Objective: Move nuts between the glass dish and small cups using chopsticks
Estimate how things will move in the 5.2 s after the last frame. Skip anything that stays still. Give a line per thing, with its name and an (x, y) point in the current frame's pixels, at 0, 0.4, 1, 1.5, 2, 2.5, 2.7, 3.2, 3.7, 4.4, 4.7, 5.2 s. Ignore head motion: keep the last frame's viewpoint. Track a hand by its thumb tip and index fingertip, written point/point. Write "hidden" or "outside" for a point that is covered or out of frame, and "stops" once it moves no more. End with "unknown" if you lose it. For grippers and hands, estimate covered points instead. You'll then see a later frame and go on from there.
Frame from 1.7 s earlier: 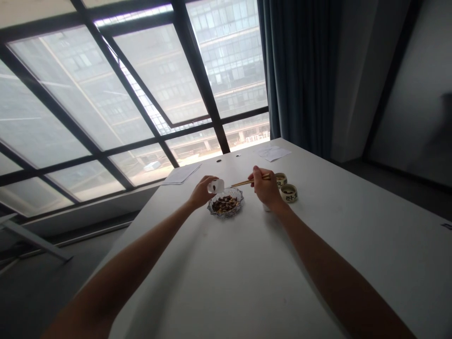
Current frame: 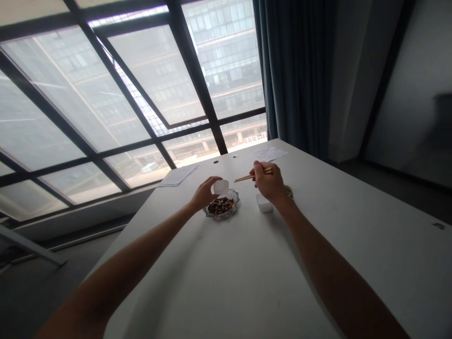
pair of wooden chopsticks: (254, 175) (279, 158) (364, 134) (356, 135) (354, 134) (349, 135) (347, 134) (325, 140) (317, 143) (346, 134) (347, 133) (337, 135)
small clear plastic cup: (221, 187) (234, 183) (259, 187) stops
green ceramic cup with black lettering: (276, 181) (276, 181) (276, 181) (276, 181) (276, 181) (277, 180) (278, 179) (224, 183) (212, 190) (275, 174) (276, 179) (277, 181)
left hand: (224, 189)/(223, 180) (237, 183)/(235, 178) (258, 182)/(258, 177) (264, 189)/(264, 183) (261, 184)/(260, 180) (278, 179)/(276, 175) (279, 178)/(277, 174) (226, 191)/(230, 176) (207, 194)/(219, 189) (275, 172)/(273, 169) (277, 175)/(276, 172) (287, 203)/(289, 189)
right hand: (253, 161)/(250, 177) (283, 139)/(274, 157) (399, 104)/(356, 127) (385, 107)/(349, 128) (378, 109)/(346, 128) (375, 110)/(346, 129) (370, 112)/(343, 131) (340, 116)/(318, 137) (333, 112)/(311, 139) (372, 104)/(341, 131) (378, 102)/(343, 130) (366, 107)/(335, 132)

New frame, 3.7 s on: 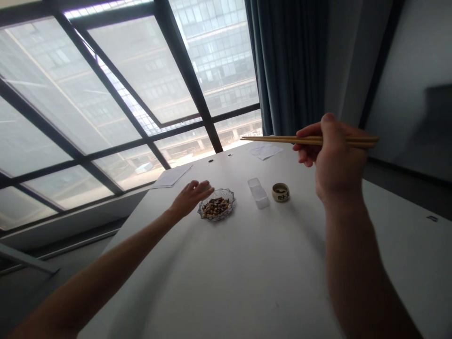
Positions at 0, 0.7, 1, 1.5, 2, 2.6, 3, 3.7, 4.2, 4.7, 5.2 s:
pair of wooden chopsticks: (311, 140) (341, 130) (342, 129) (332, 131) (319, 136) (225, 197) (223, 201) (226, 199) (223, 197) (221, 194) (223, 197)
green ceramic cup with black lettering: (206, 191) (271, 172) (272, 177) stops
green ceramic cup with black lettering: (280, 192) (280, 192) (280, 192) (281, 191) (260, 171) (206, 198) (206, 198) (204, 198) (205, 197) (202, 192) (207, 192)
left hand: (201, 196)/(213, 190) (271, 170)/(269, 167) (273, 173)/(272, 169) (283, 201)/(285, 187) (266, 180)/(261, 166) (213, 200)/(213, 191) (212, 203)/(213, 194) (209, 200)/(209, 191) (206, 201)/(212, 192) (205, 193)/(206, 184) (215, 195)/(216, 186)
right hand: (327, 107)/(304, 136) (368, 97)/(335, 127) (375, 94)/(337, 126) (362, 100)/(329, 128) (345, 100)/(312, 133) (223, 187)/(221, 199) (219, 195)/(218, 204) (221, 190)/(220, 199) (217, 190)/(218, 201) (217, 190)/(215, 200) (218, 194)/(223, 205)

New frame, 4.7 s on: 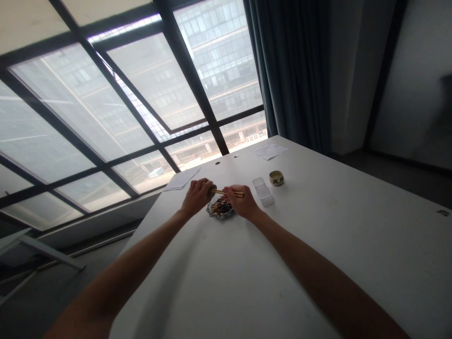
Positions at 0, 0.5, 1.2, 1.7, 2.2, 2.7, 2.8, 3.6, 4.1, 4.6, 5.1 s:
pair of wooden chopsticks: (227, 192) (229, 195) (233, 190) (296, 137) (341, 119) (364, 113) (362, 114) (358, 114) (356, 116) (328, 124) (320, 130)
green ceramic cup with black lettering: (210, 191) (215, 191) (210, 192) (229, 189) (289, 186) stops
left hand: (213, 192)/(214, 184) (222, 194)/(223, 186) (215, 193)/(211, 182) (240, 195)/(232, 178) (290, 183)/(289, 178) (290, 186)/(290, 182) (289, 186)/(289, 182) (279, 173)/(278, 168) unknown
right hand: (223, 189)/(222, 197) (225, 192)/(229, 202) (227, 182)/(229, 192) (302, 122)/(289, 134) (371, 99)/(339, 111) (398, 95)/(360, 102) (398, 94)/(357, 103) (387, 97)/(352, 105) (384, 98)/(351, 105) (346, 105)/(321, 116) (335, 111)/(310, 123)

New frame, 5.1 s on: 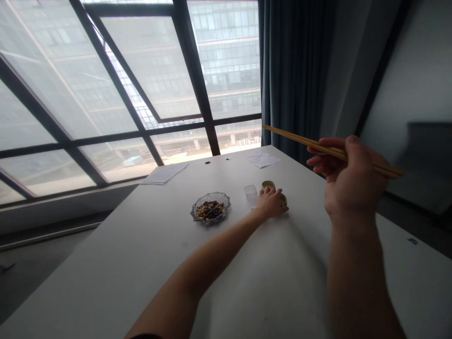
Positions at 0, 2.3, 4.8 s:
pair of wooden chopsticks: (331, 152) hidden (208, 199)
green ceramic cup with black lettering: (280, 202) (216, 198) (216, 198)
left hand: (284, 200)/(282, 192) (194, 216)/(198, 210) (193, 217)/(197, 211)

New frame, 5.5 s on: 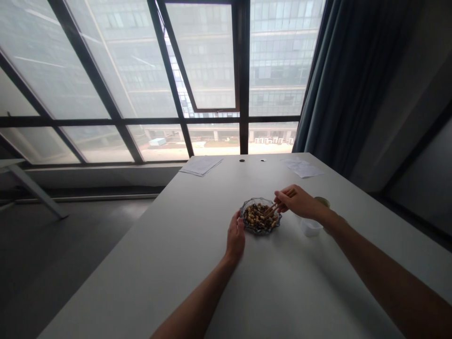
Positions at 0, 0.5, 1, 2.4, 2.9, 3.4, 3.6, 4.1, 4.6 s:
pair of wooden chopsticks: (278, 203) (273, 201) (268, 198) (274, 199) (280, 201) (286, 204) (296, 213) (306, 234) (301, 237)
left hand: (242, 217)/(241, 211) (242, 217)/(241, 211) (241, 217)/(241, 211) (242, 217)/(242, 211) (241, 217)/(241, 210) (241, 217)/(241, 211) (254, 225)/(254, 216) (329, 303)/(326, 314) (319, 331)/(320, 335)

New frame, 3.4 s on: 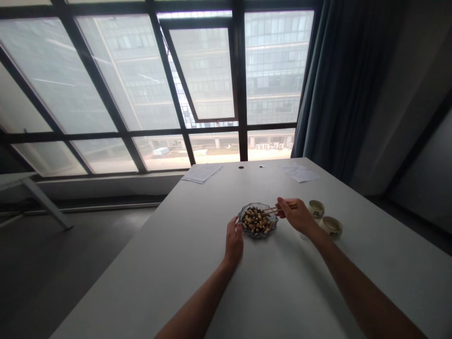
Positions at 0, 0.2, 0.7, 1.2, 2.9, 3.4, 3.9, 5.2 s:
pair of wooden chopsticks: (280, 208) (289, 216) (300, 236) (296, 239) (293, 235) (309, 239) (366, 238) (285, 229)
small tan nut: hidden hidden hidden hidden hidden (274, 214) (316, 205) hidden
left hand: (239, 222)/(239, 216) (251, 229)/(251, 220) (324, 304)/(321, 316) (315, 333)/(316, 337) unknown
right hand: (279, 198)/(278, 207) (295, 206)/(285, 213) (313, 231)/(298, 233) (310, 239)/(297, 239) (301, 233)/(292, 235) (318, 233)/(309, 234) (382, 238)/(366, 233) (293, 224)/(285, 227)

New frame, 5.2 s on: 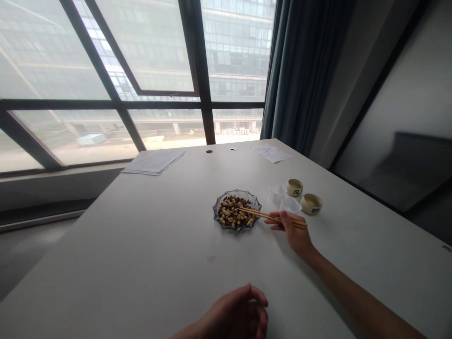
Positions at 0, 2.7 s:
pair of wooden chopsticks: (273, 218) (266, 208)
right hand: (282, 211)/(271, 215) (268, 198)/(261, 207)

